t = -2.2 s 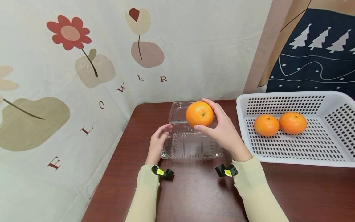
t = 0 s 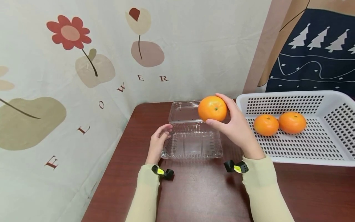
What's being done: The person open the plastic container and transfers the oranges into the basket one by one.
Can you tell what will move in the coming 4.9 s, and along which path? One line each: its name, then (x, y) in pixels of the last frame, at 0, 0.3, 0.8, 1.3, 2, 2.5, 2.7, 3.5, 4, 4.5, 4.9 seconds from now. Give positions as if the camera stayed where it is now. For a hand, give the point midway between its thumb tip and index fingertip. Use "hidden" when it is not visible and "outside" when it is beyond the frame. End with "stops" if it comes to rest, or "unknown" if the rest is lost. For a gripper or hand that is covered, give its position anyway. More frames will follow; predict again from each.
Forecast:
orange: (212, 109) (214, 109) (217, 108) (222, 108) (231, 107) (234, 107) (235, 108) (242, 110) (249, 111) (257, 111) (259, 112)
right hand: (207, 108) (209, 107) (212, 106) (218, 106) (227, 105) (231, 105) (231, 106) (239, 108) (246, 108) (254, 108) (255, 108)

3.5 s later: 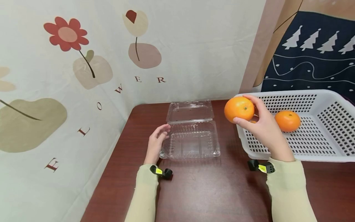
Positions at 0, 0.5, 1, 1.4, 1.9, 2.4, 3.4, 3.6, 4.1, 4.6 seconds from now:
orange: (239, 110) (246, 111) (253, 110) (255, 111) (256, 116) (255, 119) (256, 123) (257, 125) (257, 127) (256, 129)
right hand: (236, 107) (243, 107) (250, 107) (252, 108) (253, 111) (250, 116) (251, 118) (251, 120) (251, 122) (250, 124)

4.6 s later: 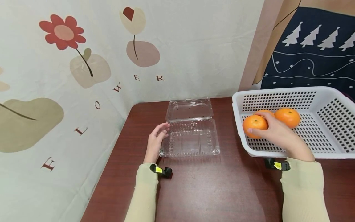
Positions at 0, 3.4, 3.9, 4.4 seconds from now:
orange: (255, 126) hidden hidden (256, 135)

